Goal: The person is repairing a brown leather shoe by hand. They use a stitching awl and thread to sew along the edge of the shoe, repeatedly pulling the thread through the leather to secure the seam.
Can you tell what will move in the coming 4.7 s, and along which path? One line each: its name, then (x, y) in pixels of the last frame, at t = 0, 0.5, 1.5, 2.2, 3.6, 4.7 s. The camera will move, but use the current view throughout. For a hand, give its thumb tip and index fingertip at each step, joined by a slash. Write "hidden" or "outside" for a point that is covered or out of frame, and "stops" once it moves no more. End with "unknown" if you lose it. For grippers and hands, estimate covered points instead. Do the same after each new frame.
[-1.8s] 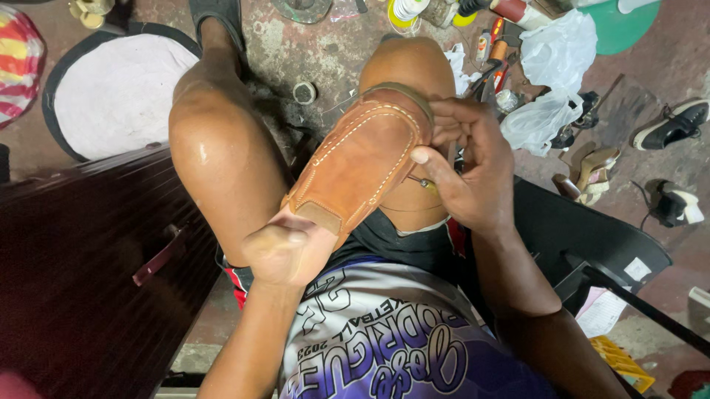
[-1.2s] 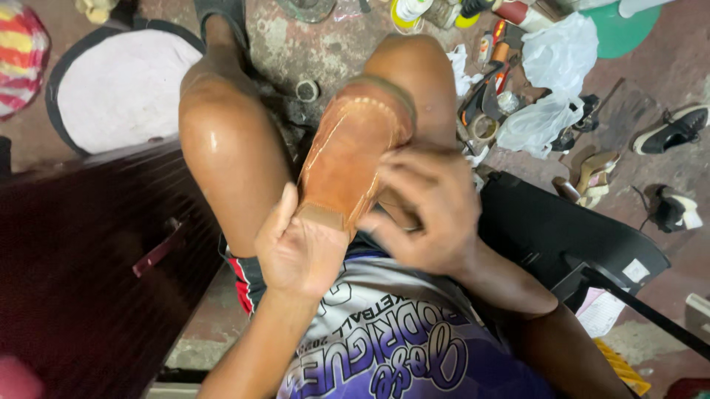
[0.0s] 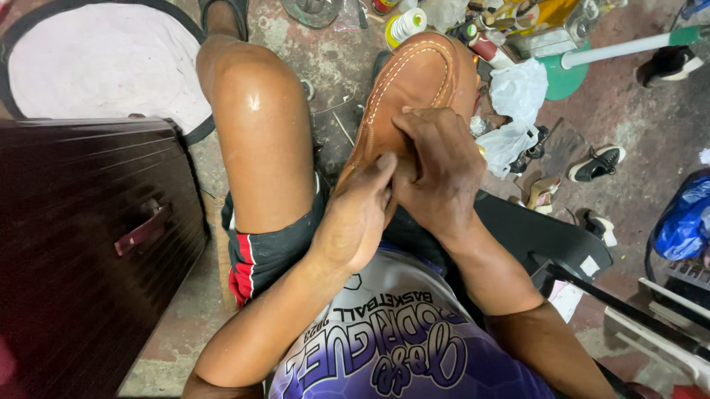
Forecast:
brown leather shoe: (402, 109) (414, 113) (428, 136) (427, 117) (359, 93) (345, 130)
stitching awl with yellowish handle: hidden hidden hidden hidden (452, 98) (456, 117)
thin stitching thread: hidden hidden hidden hidden (443, 187) (419, 195)
left hand: (383, 161)/(406, 159) (386, 155)/(409, 144) (462, 353)/(454, 254) (418, 234)/(433, 190) (352, 168)/(362, 162) (339, 173)/(350, 148)
right hand: (398, 151)/(402, 118) (407, 161)/(416, 117) (481, 118)/(488, 95) (465, 107)/(475, 82) (358, 157)/(369, 119) (436, 116)/(443, 109)

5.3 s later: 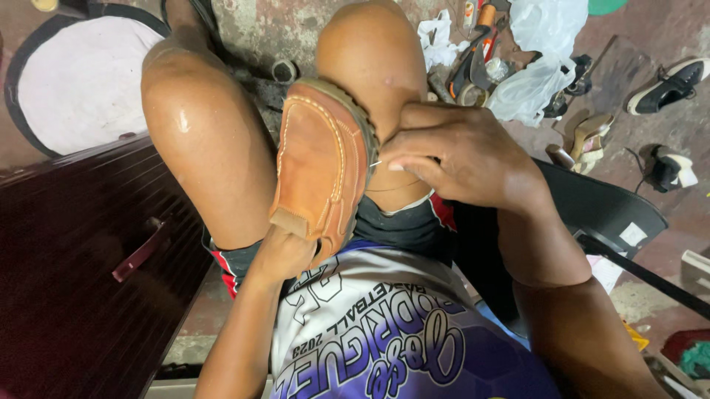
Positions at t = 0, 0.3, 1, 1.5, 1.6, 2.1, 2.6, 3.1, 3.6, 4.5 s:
brown leather shoe: (322, 166) (324, 163) (325, 165) (325, 162) (326, 162) (319, 163) (337, 172) (339, 180) (340, 178) (331, 182)
stitching awl with yellowish handle: (402, 162) (400, 162) (396, 167) (389, 168) (390, 167) (431, 143) (365, 107) (370, 108) (372, 109) (368, 116)
left hand: (322, 212)/(334, 182) (322, 211)/(330, 183) (315, 240)/(318, 178) (315, 197)/(312, 158) (317, 197)/(314, 158) (304, 202)/(301, 154) (313, 223)/(326, 157) (297, 224)/(332, 161) (325, 185)/(339, 152) (313, 212)/(329, 169)
right hand: (390, 162)/(387, 152) (395, 167)/(390, 156) (384, 174)/(390, 159) (382, 172)/(397, 166) (382, 171)/(401, 166) (421, 148)/(423, 132) (336, 125)/(341, 80) (359, 113)/(351, 94) (356, 117)/(347, 93) (349, 120)/(338, 99)

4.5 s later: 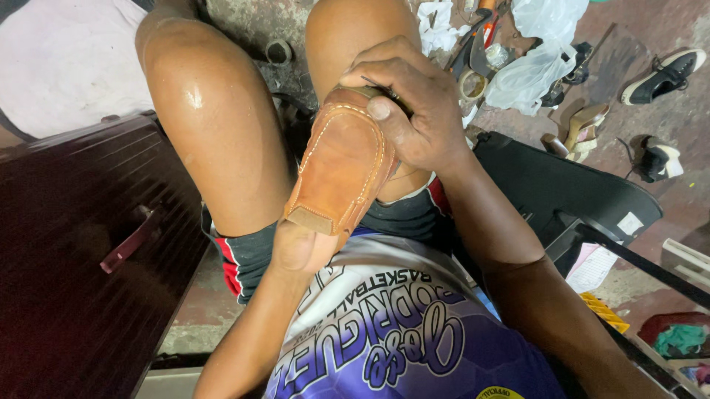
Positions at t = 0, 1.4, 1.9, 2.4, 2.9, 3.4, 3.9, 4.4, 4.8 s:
brown leather shoe: (342, 166) (330, 157) (323, 145) (323, 145) (330, 151) (323, 151) (328, 131) (333, 134) (345, 134)
stitching awl with yellowish handle: (388, 96) hidden (418, 167) (410, 163) (405, 157) (402, 157) (442, 148) (433, 134) (436, 146)
thin stitching thread: hidden (400, 178) (386, 179) (387, 182) (387, 184) hidden hidden hidden hidden
left hand: (320, 198)/(337, 154) (303, 178)/(308, 138) (285, 166)/(287, 128) (304, 183)/(304, 138) (333, 199)/(328, 158) (328, 208)/(321, 160) (269, 218)/(327, 169) (305, 232)/(324, 221) (366, 234)/(380, 199)
right hand: (370, 100)/(356, 77) (429, 82)/(409, 69) (403, 160)/(392, 144) (410, 164)/(392, 142) (410, 153)/(407, 149) (394, 151)/(398, 144) (332, 232)/(327, 174) (344, 189)/(328, 157) (347, 192)/(341, 147)

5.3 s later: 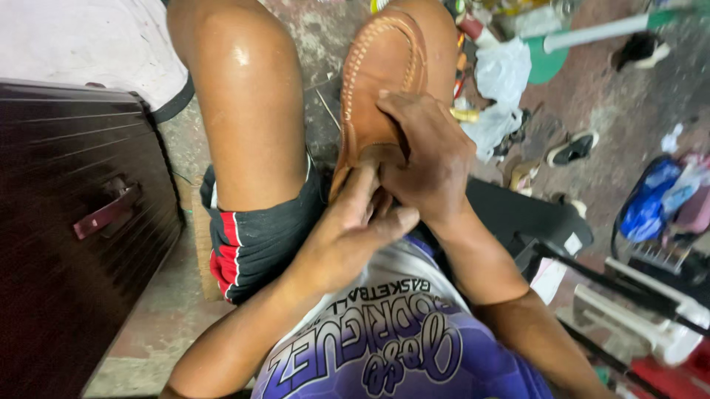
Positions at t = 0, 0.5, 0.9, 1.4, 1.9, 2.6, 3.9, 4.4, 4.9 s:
brown leather shoe: (379, 98) (419, 113) (427, 110) (430, 89) (451, 121) (459, 99) (471, 117) (465, 116) (476, 117)
left hand: (418, 216)/(398, 173) (279, 247)/(281, 230) (248, 184)/(214, 130) (407, 90)/(410, 47) (469, 63)/(483, 31) (519, 51)/(529, 29) (553, 38)/(529, 33) (536, 51)/(531, 27) (530, 57)/(541, 27)
right hand: (388, 153)/(388, 102) (469, 64)/(465, 41) (473, 65)/(471, 47) (448, 72)/(465, 44) (491, 79)/(533, 38) (498, 142)/(518, 141) (505, 137)/(517, 129) (511, 138)/(529, 132) (526, 112)/(574, 69)

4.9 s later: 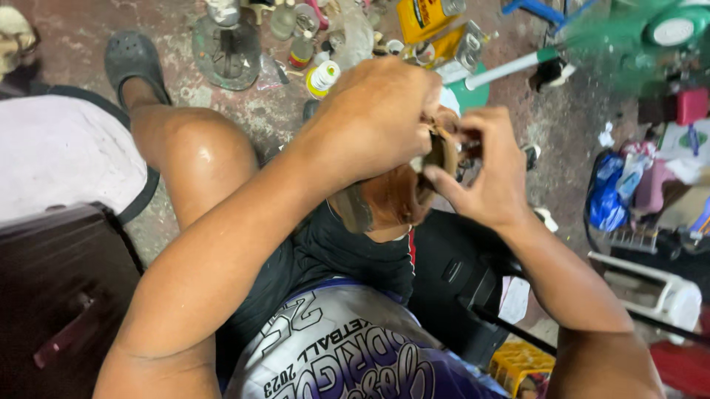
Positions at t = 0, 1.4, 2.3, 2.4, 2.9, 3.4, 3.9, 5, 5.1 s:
brown leather shoe: (397, 183) (419, 165) (377, 201) (366, 190) (314, 195) (309, 204) (300, 194) (274, 176) (272, 177)
stitching awl with yellowish handle: hidden (474, 213) hidden hidden hidden hidden (366, 203) (352, 183) (334, 177)
left hand: (419, 132)/(419, 109) (402, 134)/(399, 122) (370, 204)/(381, 173) (358, 200)/(367, 165) (305, 214)/(303, 189) (305, 240)/(307, 221) (296, 237)/(295, 244) (266, 219)/(260, 205) (263, 216)/(257, 199)
right hand: (437, 167)/(460, 129) (468, 109)/(463, 91) (417, 195)/(440, 152) (414, 178)/(429, 133) (346, 161)/(348, 133) (333, 150)/(333, 133) (311, 144)/(308, 131) (330, 174)/(339, 155) (327, 182)/(334, 171)

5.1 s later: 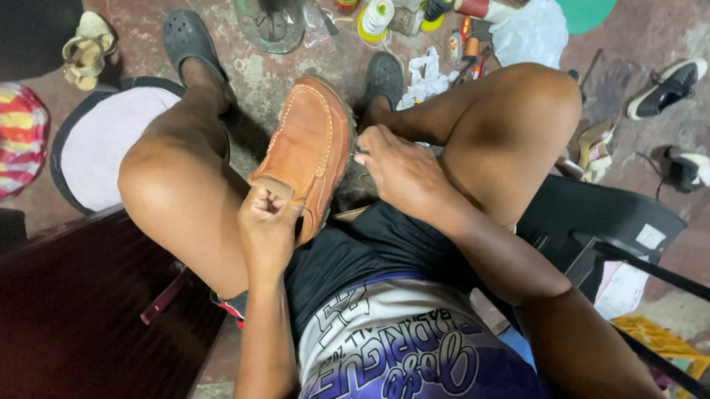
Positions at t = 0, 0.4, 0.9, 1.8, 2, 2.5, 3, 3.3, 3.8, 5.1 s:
brown leather shoe: (304, 155) (293, 153) (325, 170) (332, 211) (334, 209) (340, 202) (340, 205) (335, 214) (344, 211) (337, 221)
stitching awl with yellowish handle: (364, 154) hidden hidden (317, 141) (322, 138) (336, 130) (335, 131) (323, 143) hidden (335, 148)
left hand: (298, 196)/(291, 180) (293, 191)/(283, 177) (312, 213)/(307, 212) (342, 265)/(336, 272) (336, 257)/(327, 268) (334, 259)/(331, 246) (344, 253)/(338, 260) (342, 272)/(340, 280) (324, 248)/(332, 256) (339, 222)/(340, 210)
right hand: (356, 162)/(365, 147) (339, 154)/(372, 157) (355, 131)/(340, 90) (321, 164)/(310, 158) (327, 153)/(314, 147) (341, 151)/(323, 144) (335, 162)/(321, 151) (330, 167)/(316, 159) (365, 119)/(327, 143) (354, 176)/(317, 171)

